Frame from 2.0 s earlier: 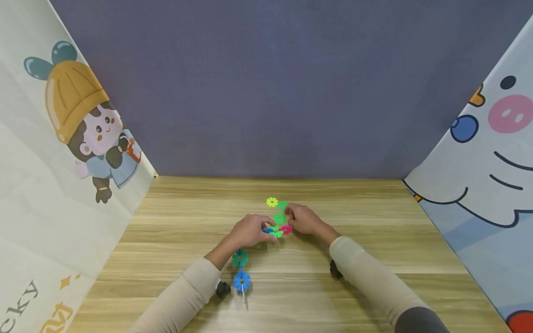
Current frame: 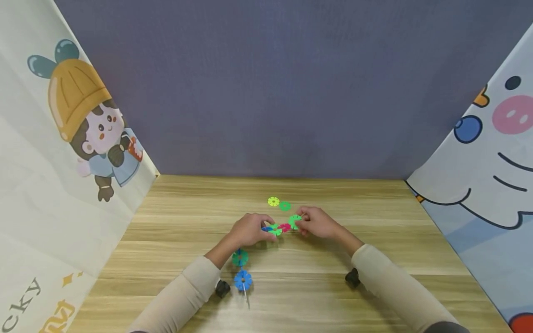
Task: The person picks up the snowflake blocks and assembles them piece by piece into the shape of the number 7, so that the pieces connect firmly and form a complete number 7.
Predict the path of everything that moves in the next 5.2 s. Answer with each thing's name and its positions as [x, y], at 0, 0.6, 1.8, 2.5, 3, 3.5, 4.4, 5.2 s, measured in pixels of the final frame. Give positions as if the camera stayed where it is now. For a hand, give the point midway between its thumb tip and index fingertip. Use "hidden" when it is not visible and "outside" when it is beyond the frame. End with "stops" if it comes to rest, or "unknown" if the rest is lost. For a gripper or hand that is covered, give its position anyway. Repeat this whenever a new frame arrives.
light green snowflake block: [296, 221] [296, 223] [295, 224] [292, 225] [288, 225] stops
right hand: [297, 224] [298, 227] [297, 229] [293, 229] [296, 223] [294, 206] [290, 207] [294, 209]

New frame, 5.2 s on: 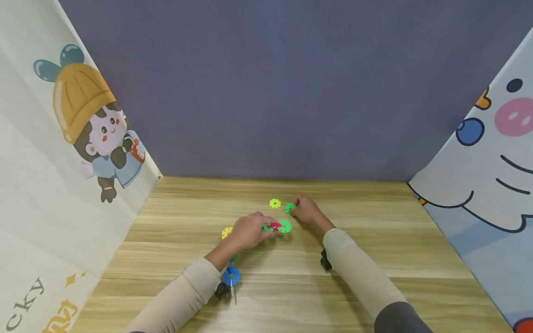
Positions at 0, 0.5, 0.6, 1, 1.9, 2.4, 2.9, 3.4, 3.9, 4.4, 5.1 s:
green snowflake block: [290, 208] [293, 212] [293, 213] [292, 220] [292, 223] [291, 224] [290, 225] [290, 223] [288, 222] [287, 223] [284, 224]
right hand: [295, 211] [296, 216] [296, 218] [297, 224] [296, 228] [293, 229] [292, 231] [291, 230] [291, 228] [287, 213] [280, 202]

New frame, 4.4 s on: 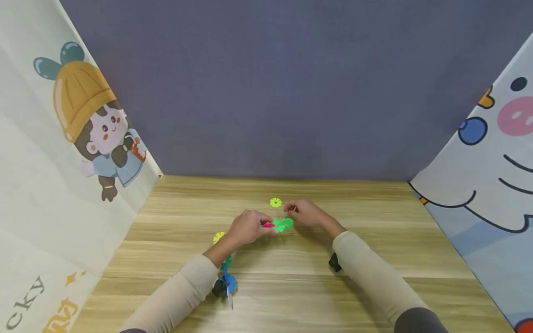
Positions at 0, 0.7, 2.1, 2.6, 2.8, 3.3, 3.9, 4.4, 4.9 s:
yellow snowflake block: [276, 203] [275, 202] [283, 206] [294, 214] [297, 218] [298, 223] [297, 224] [298, 225] [300, 221]
right hand: [289, 213] [281, 202] [285, 206] [295, 215] [298, 218] [299, 223] [298, 223] [298, 224] [301, 222]

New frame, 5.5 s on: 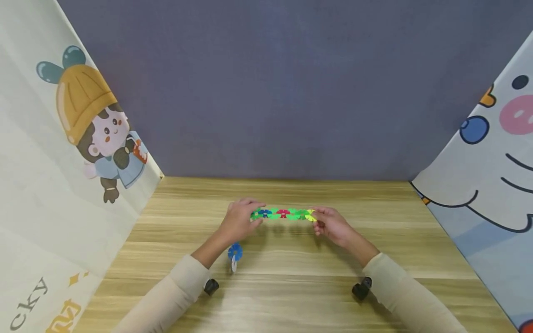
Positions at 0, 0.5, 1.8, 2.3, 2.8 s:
chain of multicolored snowflake blocks: [269, 214] [276, 201] [288, 221] [294, 229] [295, 233]
light green snowflake block: [294, 216] [304, 208] [301, 246] [295, 256] [295, 260]
green snowflake block: [303, 214] [313, 208] [307, 253] [297, 267] [297, 270]
yellow snowflake block: [311, 216] [321, 212] [311, 265] [296, 279] [295, 282]
left hand: [267, 214] [250, 212] [263, 204] [275, 205] [276, 208]
right hand: [312, 214] [325, 209] [313, 265] [302, 281] [301, 284]

